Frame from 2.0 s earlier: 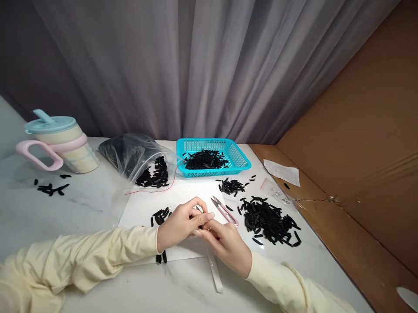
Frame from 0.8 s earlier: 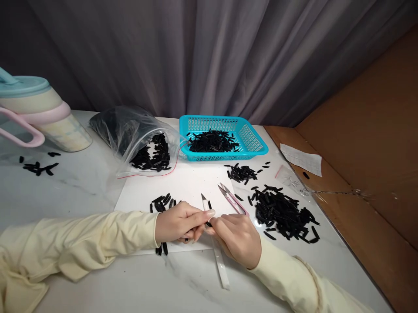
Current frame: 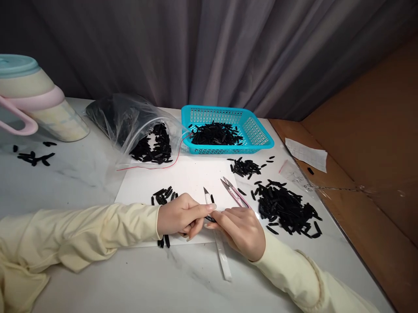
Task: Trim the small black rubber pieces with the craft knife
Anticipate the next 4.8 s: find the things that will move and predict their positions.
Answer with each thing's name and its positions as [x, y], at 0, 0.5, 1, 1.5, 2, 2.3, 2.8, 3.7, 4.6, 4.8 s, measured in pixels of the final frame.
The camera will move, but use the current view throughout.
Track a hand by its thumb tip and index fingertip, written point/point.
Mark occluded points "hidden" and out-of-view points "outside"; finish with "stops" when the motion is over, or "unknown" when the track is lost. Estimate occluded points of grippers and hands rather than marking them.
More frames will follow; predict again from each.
white craft knife: [218, 237] [218, 237] [218, 237] [218, 237] [218, 237] [218, 237] [218, 237] [218, 237] [218, 195] [237, 191]
small black rubber piece: [210, 219] [211, 216] [211, 217] [213, 214] [216, 216] [214, 220] [216, 223] [216, 207] [202, 213] [202, 216]
left hand: [216, 206]/[190, 240] [216, 205]/[191, 238] [216, 204]/[191, 239] [218, 205]/[201, 222] [221, 222]/[212, 236] [216, 229]/[213, 240] [216, 230]/[214, 248] [219, 216]/[216, 231] [206, 226]/[206, 234] [204, 231]/[206, 237]
right hand: [210, 220]/[212, 219] [217, 218]/[211, 218] [217, 218]/[214, 221] [221, 215]/[212, 213] [220, 220]/[209, 213] [218, 223]/[208, 217] [221, 224]/[215, 236] [218, 199]/[220, 223] [236, 187]/[228, 177] [245, 179]/[245, 178]

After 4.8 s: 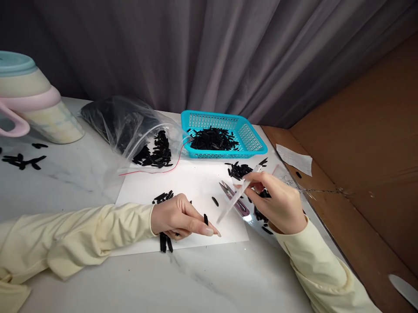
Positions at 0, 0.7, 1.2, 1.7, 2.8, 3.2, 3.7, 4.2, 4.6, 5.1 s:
white craft knife: [238, 195] [251, 186] [280, 189] [276, 190] [281, 191] [280, 194] [279, 193] [258, 185] [258, 183] [263, 183]
small black rubber piece: [206, 219] [202, 215] [201, 209] [201, 210] [201, 215] [201, 217] [201, 215] [203, 212] [204, 209] [206, 202]
left hand: [209, 234]/[209, 240] [206, 231]/[210, 235] [207, 223]/[213, 225] [206, 223]/[209, 227] [209, 228]/[211, 231] [210, 229]/[212, 229] [208, 228]/[213, 228] [208, 226]/[206, 231] [205, 223]/[204, 228] [205, 212]/[209, 221]
right hand: [245, 183]/[245, 183] [222, 202]/[226, 210] [222, 207]/[224, 206] [216, 204]/[238, 210] [214, 210]/[236, 217] [213, 210]/[231, 219] [212, 211]/[225, 220] [214, 201]/[233, 207] [216, 199]/[231, 205] [214, 195]/[224, 200]

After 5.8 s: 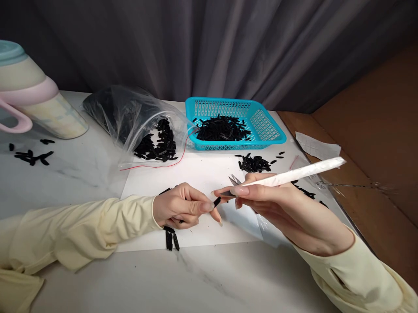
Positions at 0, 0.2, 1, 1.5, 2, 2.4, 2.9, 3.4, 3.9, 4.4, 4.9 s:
white craft knife: [284, 178] [279, 180] [280, 180] [290, 179] [297, 180] [309, 186] [317, 187] [322, 191] [322, 190] [322, 198] [277, 256]
small black rubber piece: [216, 202] [216, 199] [214, 203] [214, 200] [213, 197] [210, 202] [210, 204] [210, 205] [210, 205] [210, 207] [210, 202]
left hand: [209, 207]/[218, 222] [209, 204]/[217, 220] [210, 212]/[222, 221] [210, 213]/[221, 219] [211, 208]/[223, 216] [216, 214]/[225, 218] [216, 216]/[222, 224] [215, 217]/[224, 222] [216, 217]/[226, 219] [214, 218]/[224, 222] [216, 212]/[196, 221]
right hand: [234, 188]/[245, 199] [235, 197]/[255, 205] [231, 198]/[246, 204] [231, 196]/[249, 205] [232, 197]/[248, 207] [225, 200]/[242, 210] [224, 204]/[246, 214] [225, 204]/[239, 216] [226, 205]/[240, 217] [225, 207]/[238, 220] [228, 214]/[221, 222]

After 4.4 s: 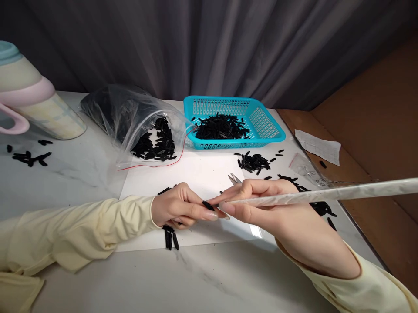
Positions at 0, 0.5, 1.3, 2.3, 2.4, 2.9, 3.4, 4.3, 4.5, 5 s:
white craft knife: [320, 196] [276, 254] [276, 231] [220, 247] stops
handful of black rubber pieces: [165, 190] [165, 190] [165, 190] [165, 190] [165, 190] [165, 190] [165, 190] [165, 190] [183, 220] [194, 204]
left hand: [213, 217]/[223, 221] [214, 210]/[195, 220] unknown
right hand: [223, 205]/[236, 219] [227, 212]/[219, 221] [242, 189]/[232, 182] [228, 200]/[219, 184] [229, 197]/[217, 182] [200, 209]/[187, 200] [254, 208]/[244, 204] [246, 217]/[235, 214] stops

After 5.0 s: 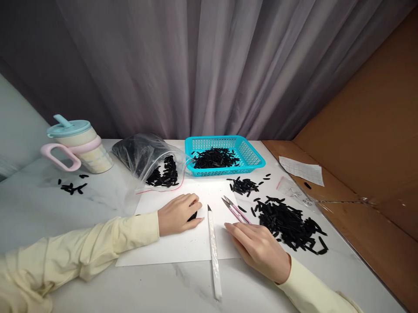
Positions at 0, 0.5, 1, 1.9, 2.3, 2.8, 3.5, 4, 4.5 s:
handful of black rubber pieces: [189, 216] [190, 206] [176, 210] [168, 207] [168, 206] [171, 206] [174, 200] [174, 200] [173, 204]
small black rubber piece: hidden hidden hidden [193, 226] [159, 240] [171, 227] [189, 230] [186, 221] hidden
left hand: [202, 217]/[200, 213] [203, 197]/[191, 204] [195, 195]/[190, 206] [182, 188]/[167, 201] [182, 190]/[169, 203] [184, 187]/[177, 198] [187, 184]/[177, 194] [186, 188]/[175, 197] [188, 193]/[180, 199]
right hand: [235, 232]/[225, 229] [225, 220]/[215, 210] [185, 211]/[189, 205] [202, 227]/[193, 230] [167, 244]/[159, 244] [178, 212]/[173, 214] [202, 226]/[196, 234] [193, 222]/[188, 225] [179, 197]/[171, 200]

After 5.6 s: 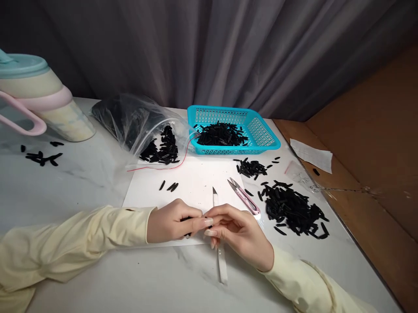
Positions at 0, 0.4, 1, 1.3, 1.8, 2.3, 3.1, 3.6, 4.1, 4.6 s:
handful of black rubber pieces: [186, 226] [188, 236] [187, 234] [187, 234] [189, 236] [187, 234] [186, 233] stops
small black rubber piece: hidden [221, 227] [212, 227] [211, 226] [210, 226] [206, 225] [205, 225] stops
left hand: [210, 220]/[188, 236] [217, 223]/[192, 243] [207, 221]/[187, 243] [207, 218]/[189, 241] [208, 215]/[186, 242] [207, 211]/[186, 241] [206, 212]/[183, 242] [207, 215]/[183, 243] stops
right hand: [208, 230]/[208, 219] [210, 230]/[232, 239] [215, 229]/[210, 227] [223, 227]/[210, 225] [224, 227]/[208, 227] [216, 228]/[205, 227] [216, 228]/[204, 227] [216, 230]/[203, 227] [219, 233]/[204, 227] [217, 230]/[205, 227]

